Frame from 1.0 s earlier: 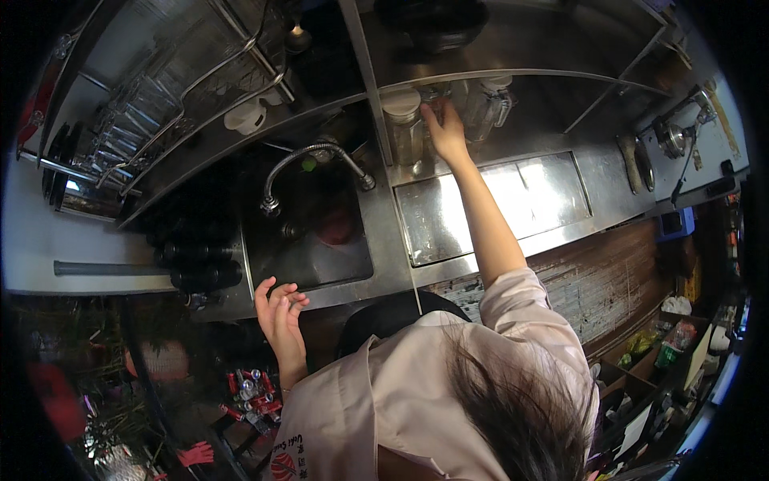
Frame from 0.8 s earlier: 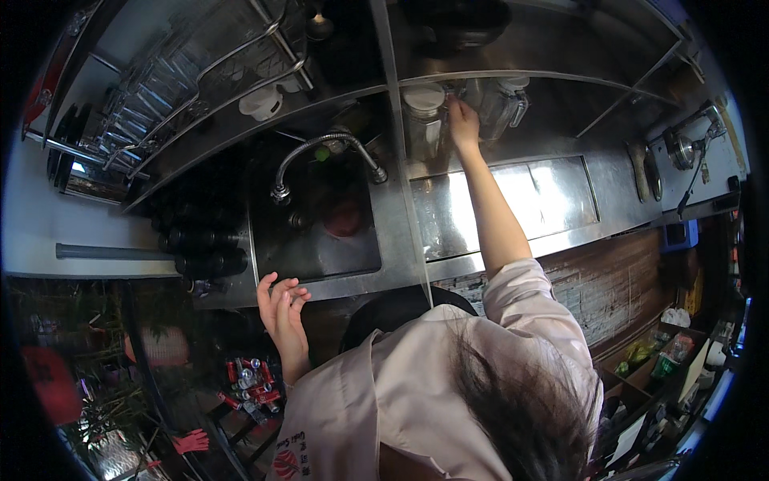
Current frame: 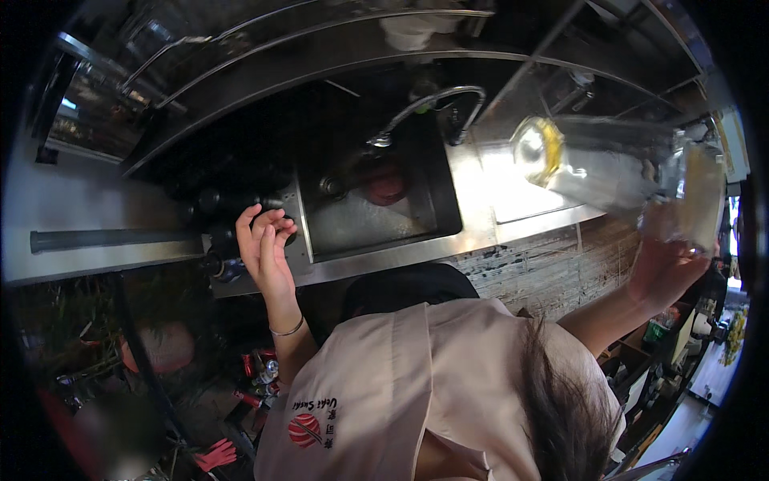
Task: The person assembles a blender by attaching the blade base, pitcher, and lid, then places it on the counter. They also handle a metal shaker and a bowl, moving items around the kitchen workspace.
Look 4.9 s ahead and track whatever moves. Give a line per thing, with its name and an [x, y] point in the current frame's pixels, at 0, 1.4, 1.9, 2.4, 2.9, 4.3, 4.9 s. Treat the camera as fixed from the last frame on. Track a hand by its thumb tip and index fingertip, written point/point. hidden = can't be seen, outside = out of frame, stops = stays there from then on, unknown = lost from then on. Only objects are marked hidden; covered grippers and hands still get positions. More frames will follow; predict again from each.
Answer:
glass pitcher with white lid: [619, 171] [368, 202] [359, 203] stops
black ribbed cup: hidden [237, 245] [276, 300] [302, 286] [341, 249] [377, 255] [496, 237]
black ribbed cup: hidden [261, 235] [267, 236] [282, 225] [314, 246] [359, 248] [509, 233]
black ribbed cup: hidden hidden hidden hidden hidden [252, 253] [411, 237]
left hand: [267, 227]/[258, 204] [242, 246]/[212, 246] [260, 320]/[270, 299] [318, 292]/[293, 283] [351, 264]/[314, 241] [260, 271]/[264, 232] [390, 282]/[383, 207]
right hand: [708, 244]/[695, 204] [382, 210]/[382, 208] [297, 237]/[280, 205] [304, 213]/[304, 203] [340, 275]/[315, 228] [371, 274]/[357, 228] [397, 277]/[409, 219]

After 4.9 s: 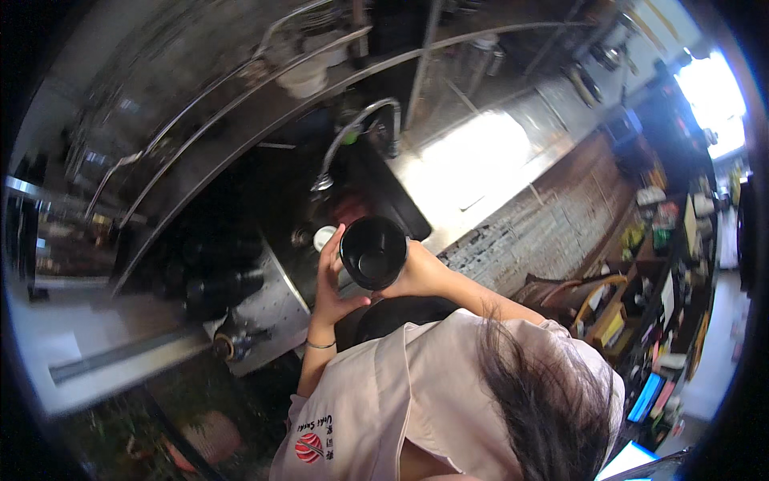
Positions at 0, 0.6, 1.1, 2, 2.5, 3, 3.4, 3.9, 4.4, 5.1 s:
black ribbed cup: [462, 223] [566, 150] [518, 141] [510, 143] stops
black ribbed cup: [465, 214] [584, 140] [528, 132] [521, 132] stops
black ribbed cup: [373, 253] [594, 135] [531, 121] stops
black ribbed cup: hidden hidden [197, 301] [201, 313] [513, 186] [567, 103] [558, 115] [489, 158] stops
small dark teapot lid: [223, 344] [223, 344] [223, 344] [223, 344] [223, 344] [223, 344] [223, 344] [223, 344] [220, 345] [251, 315]
left hand: [376, 298]/[344, 237] [391, 195]/[381, 185] [234, 284]/[215, 301] [215, 280]/[209, 309] [540, 155]/[534, 128] [485, 206]/[455, 186] [405, 265]/[371, 263] [248, 345]/[257, 350] [265, 313]/[275, 318] [261, 361]/[263, 358]
right hand: [381, 293]/[370, 239] [557, 164]/[566, 148] [512, 144]/[521, 126] [565, 139]/[578, 128] [588, 196]/[539, 111] [544, 122]/[548, 84] [535, 116]/[537, 87] [579, 117]/[579, 95] [225, 345]/[207, 343] [250, 314]/[245, 310]

